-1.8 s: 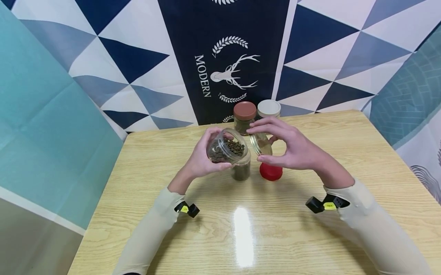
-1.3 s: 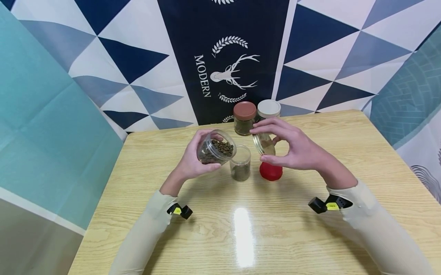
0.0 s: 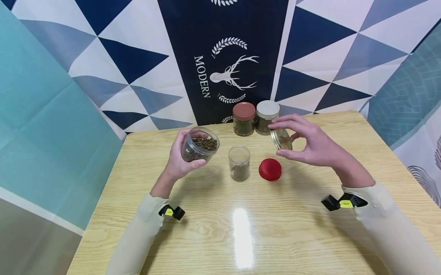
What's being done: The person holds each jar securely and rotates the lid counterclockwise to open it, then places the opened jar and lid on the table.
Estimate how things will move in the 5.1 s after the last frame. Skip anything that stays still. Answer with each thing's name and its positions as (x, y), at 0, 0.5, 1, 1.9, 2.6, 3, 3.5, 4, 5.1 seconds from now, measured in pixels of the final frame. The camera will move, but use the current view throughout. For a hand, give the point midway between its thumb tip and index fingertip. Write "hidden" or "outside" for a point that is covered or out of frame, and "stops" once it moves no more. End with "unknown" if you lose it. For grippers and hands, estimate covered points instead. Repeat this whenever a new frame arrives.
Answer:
gold metal lid: (281, 140) (282, 139) (284, 140) (293, 138) (294, 142) (294, 148) (293, 158) (293, 166) (292, 169)
right hand: (283, 140) (283, 141) (284, 141) (291, 139) (290, 146) (293, 152) (294, 164) (295, 172) (293, 174)

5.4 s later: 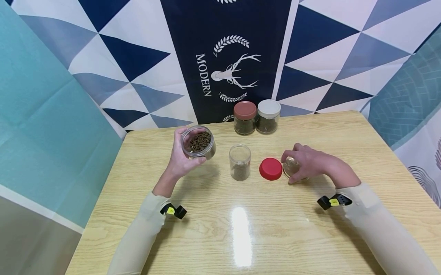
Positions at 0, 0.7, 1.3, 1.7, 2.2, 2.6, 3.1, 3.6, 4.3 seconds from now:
short clear jar of coffee beans: (198, 144) (202, 145) (203, 146) (206, 148) (209, 152) (210, 158) (212, 163) (212, 166) (213, 167)
left hand: (207, 142) (211, 144) (212, 144) (213, 148) (216, 152) (217, 159) (218, 164) stops

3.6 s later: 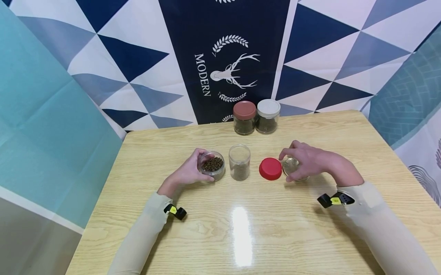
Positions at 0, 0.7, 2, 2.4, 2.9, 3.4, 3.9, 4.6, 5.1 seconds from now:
left hand: (218, 166) (220, 163) (221, 146) (221, 146) (220, 150) stops
right hand: (291, 171) (290, 171) (284, 157) (283, 147) (283, 144) (281, 142) (275, 134) (272, 119) (269, 112)

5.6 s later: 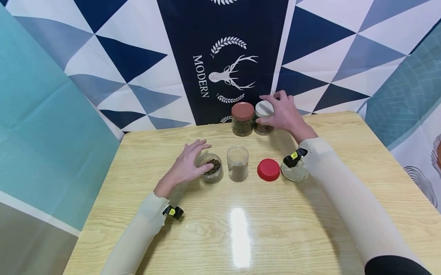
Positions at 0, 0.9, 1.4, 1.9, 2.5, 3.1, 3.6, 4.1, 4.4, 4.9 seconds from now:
clear jar with white lid: (264, 118) (263, 118) (264, 119) (266, 121) (267, 122) (266, 122) (267, 122) (269, 118) (270, 113) (272, 107)
right hand: (267, 108) (264, 110) (264, 111) (265, 113) (266, 114) (266, 115) (267, 115) (269, 111) (270, 104) (271, 98)

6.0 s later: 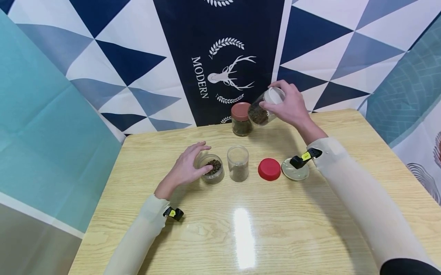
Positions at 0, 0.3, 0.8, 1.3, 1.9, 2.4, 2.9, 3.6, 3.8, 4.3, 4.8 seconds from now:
clear jar with white lid: (266, 106) (264, 106) (264, 107) (263, 112) (258, 122) (258, 127) (257, 127) (256, 129) (256, 129) (253, 129) (252, 130)
right hand: (273, 94) (274, 93) (275, 94) (274, 100) (269, 110) (270, 115) (269, 116) (268, 117) stops

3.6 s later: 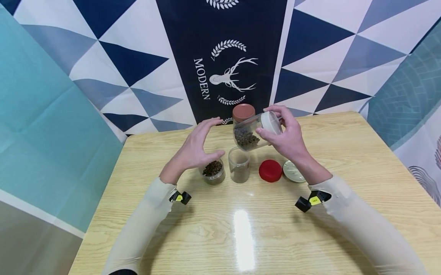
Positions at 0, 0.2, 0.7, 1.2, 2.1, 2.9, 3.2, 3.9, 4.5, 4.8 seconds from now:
clear jar with white lid: (257, 131) (257, 131) (255, 130) (253, 131) (250, 133) (247, 135) (243, 133) stops
left hand: (231, 135) (233, 135) (242, 133) (249, 134) (256, 135) (254, 135) (250, 135) stops
right hand: (269, 119) (269, 119) (267, 119) (266, 119) (260, 121) (255, 124) (256, 120) (256, 119) (254, 125) (254, 125)

